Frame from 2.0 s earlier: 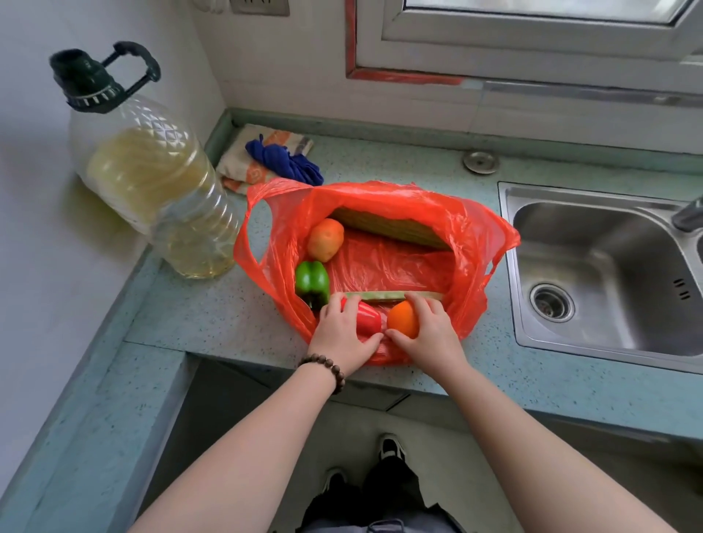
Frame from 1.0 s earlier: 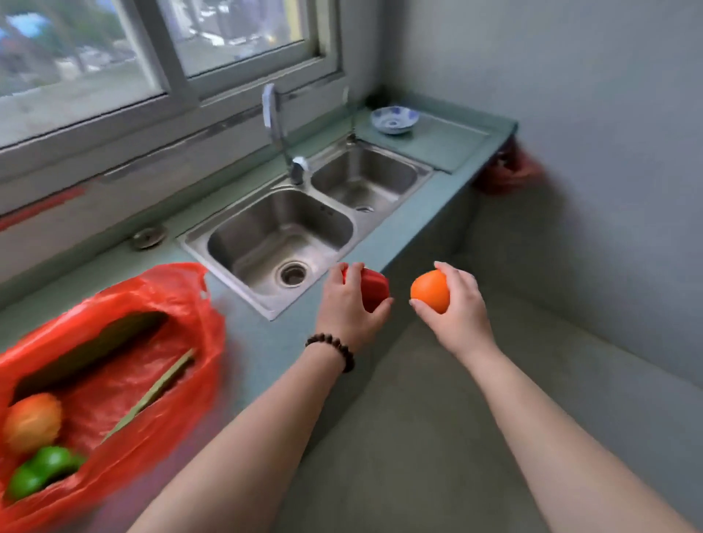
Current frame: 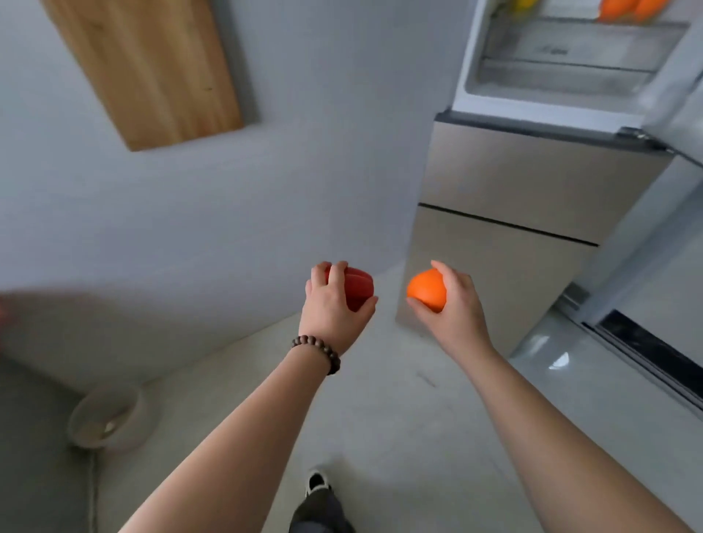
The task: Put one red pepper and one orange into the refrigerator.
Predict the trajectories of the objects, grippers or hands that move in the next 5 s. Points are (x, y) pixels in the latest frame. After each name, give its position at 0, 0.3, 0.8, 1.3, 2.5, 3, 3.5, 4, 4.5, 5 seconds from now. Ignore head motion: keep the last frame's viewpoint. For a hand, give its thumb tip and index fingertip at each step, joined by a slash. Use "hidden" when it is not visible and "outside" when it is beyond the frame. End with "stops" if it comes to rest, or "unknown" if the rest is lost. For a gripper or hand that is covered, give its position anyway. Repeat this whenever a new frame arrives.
red bell pepper: (351, 287) (407, 215) (451, 109) (533, 38) (562, 7) (560, 20) (559, 23) outside (626, 31) (630, 69)
orange: (428, 289) (467, 226) (510, 130) (597, 35) outside outside stops
left hand: (374, 295)/(345, 261) (424, 224)/(404, 195) (464, 117)/(454, 91) (547, 47)/(538, 22) (573, 24)/outside (564, 43)/(573, 3) (566, 34)/(566, 0) (609, 0)/outside (615, 45)/(634, 24) (624, 76)/(632, 58)
right hand: (410, 300)/(433, 262) (447, 231)/(477, 203) (491, 131)/(524, 106) (576, 41)/(621, 12) outside (604, 51)/(627, 69) (623, 49)/(611, 83) (625, 59)/(615, 88) (629, 65)/(619, 84) (628, 69)/(616, 87)

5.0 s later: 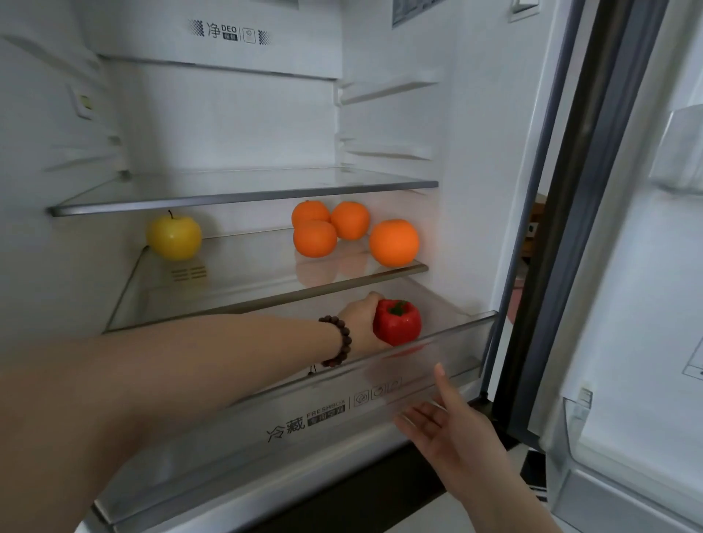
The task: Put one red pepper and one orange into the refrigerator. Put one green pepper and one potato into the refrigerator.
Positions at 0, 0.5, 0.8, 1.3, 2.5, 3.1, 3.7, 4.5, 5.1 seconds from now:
red bell pepper: (398, 325) (393, 336) stops
clear plastic fridge drawer: (324, 412) (335, 400) stops
left hand: (401, 342)/(385, 304) (399, 346)/(375, 315) (392, 307)/(361, 311) (399, 376)/(374, 310) unknown
right hand: (431, 370)/(418, 382) (431, 368)/(417, 380) (430, 368)/(417, 377) (451, 401)/(443, 401) unknown

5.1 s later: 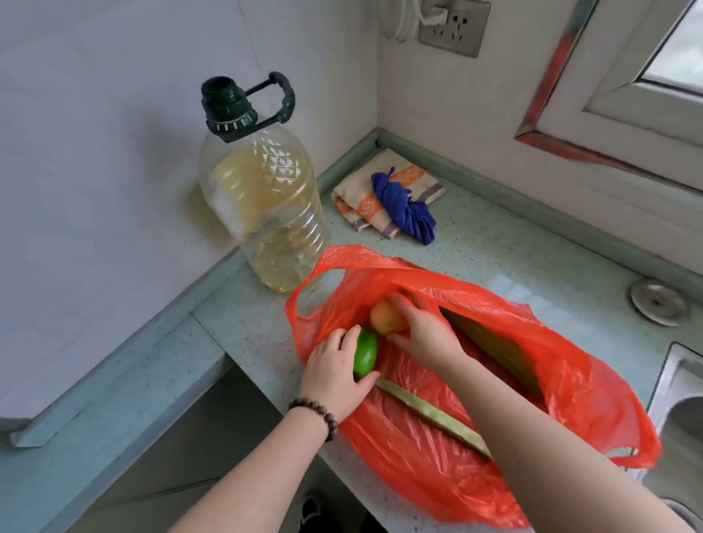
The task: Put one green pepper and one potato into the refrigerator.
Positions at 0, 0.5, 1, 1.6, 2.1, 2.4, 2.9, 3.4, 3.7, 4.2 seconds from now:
green bell pepper: (362, 352) (369, 339) outside hidden hidden hidden hidden hidden hidden hidden
potato: (390, 316) (438, 328) outside hidden hidden hidden hidden hidden hidden hidden
left hand: (381, 368)/(358, 321) (388, 360)/(374, 301) outside/(538, 531) unknown
right hand: (389, 336)/(389, 288) (416, 342)/(447, 305) outside unknown

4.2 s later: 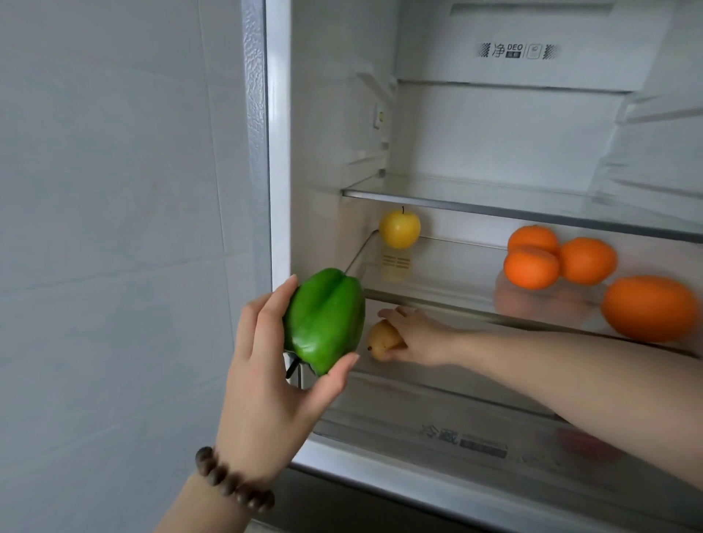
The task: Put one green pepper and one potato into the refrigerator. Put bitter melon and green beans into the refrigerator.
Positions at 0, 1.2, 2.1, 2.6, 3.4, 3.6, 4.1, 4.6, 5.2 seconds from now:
green bell pepper: (324, 320) (506, 350) (560, 361) (564, 362) (564, 362) (564, 362) hidden hidden hidden
left hand: (354, 354)/(299, 277) (500, 387)/(513, 314) (571, 386)/(556, 345) (558, 390)/(528, 318) outside/(636, 418) outside unknown
right hand: (381, 355)/(379, 312) (601, 444)/(601, 388) (657, 451)/(620, 411) (634, 462)/(617, 412) outside outside unknown

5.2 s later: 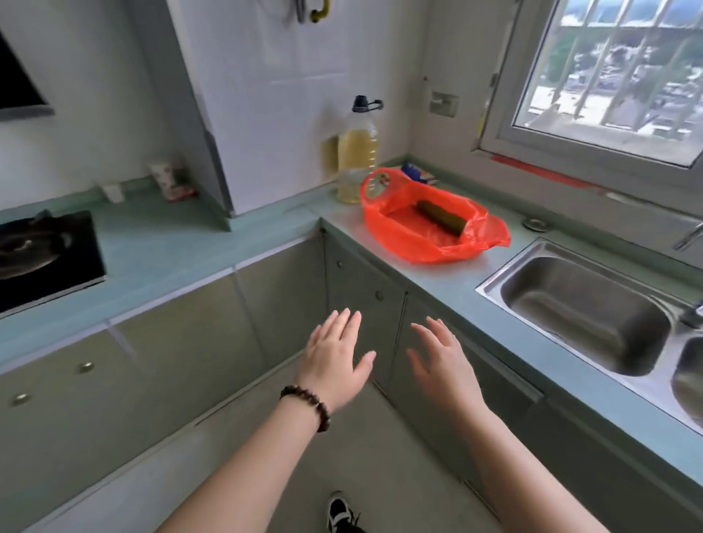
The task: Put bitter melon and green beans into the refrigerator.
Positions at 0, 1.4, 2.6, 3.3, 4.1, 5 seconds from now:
bitter melon: (442, 217) (442, 217) (451, 213) (429, 183) (496, 153) outside
long green bean: hidden (429, 251) (429, 251) (426, 242) (525, 192) outside
left hand: (372, 345)/(357, 305) (439, 217)/(447, 202) (450, 216)/(464, 205) (438, 185)/(445, 173) (503, 142)/(509, 137) outside
right hand: (412, 347)/(413, 320) (456, 231)/(469, 216) (474, 236)/(493, 221) (431, 231)/(430, 229) (512, 178)/(523, 175) outside

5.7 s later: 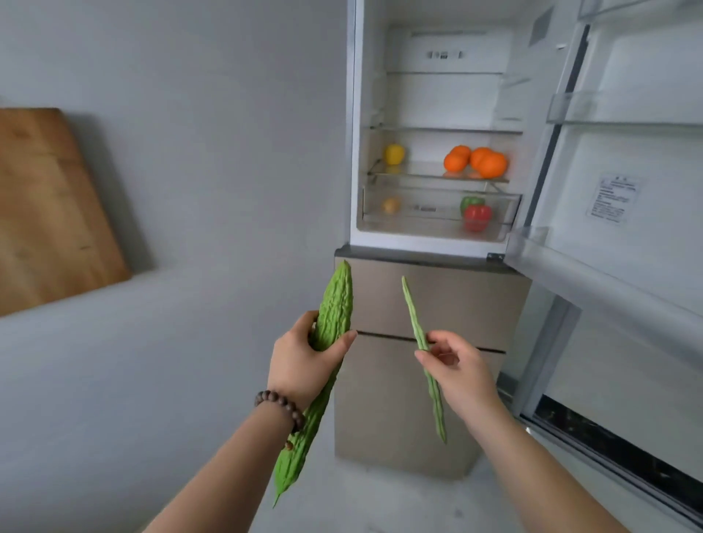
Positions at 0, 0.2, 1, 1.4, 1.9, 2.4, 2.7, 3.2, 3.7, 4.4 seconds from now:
bitter melon: (320, 371) (341, 290) (440, 138) (440, 182) (426, 215) stops
long green bean: (425, 357) (438, 296) (489, 167) (494, 169) (492, 175) (455, 151) (419, 198) (420, 214) hidden hidden
left hand: (354, 332)/(335, 321) (372, 261)/(359, 258) (456, 149)/(466, 132) (461, 191)/(468, 182) (448, 215)/(456, 213) (422, 171)/(420, 170) (400, 187)/(395, 177) (400, 188)/(390, 186) (398, 184)/(392, 183) (409, 201)/(380, 178)
right hand: (415, 353)/(420, 341) (429, 293)/(432, 284) (484, 170)/(488, 157) (488, 172)/(492, 160) (487, 179)/(489, 164) (452, 157)/(451, 145) (425, 198)/(419, 195) (416, 209)/(410, 202) (409, 182)/(414, 172) (436, 212)/(464, 189)

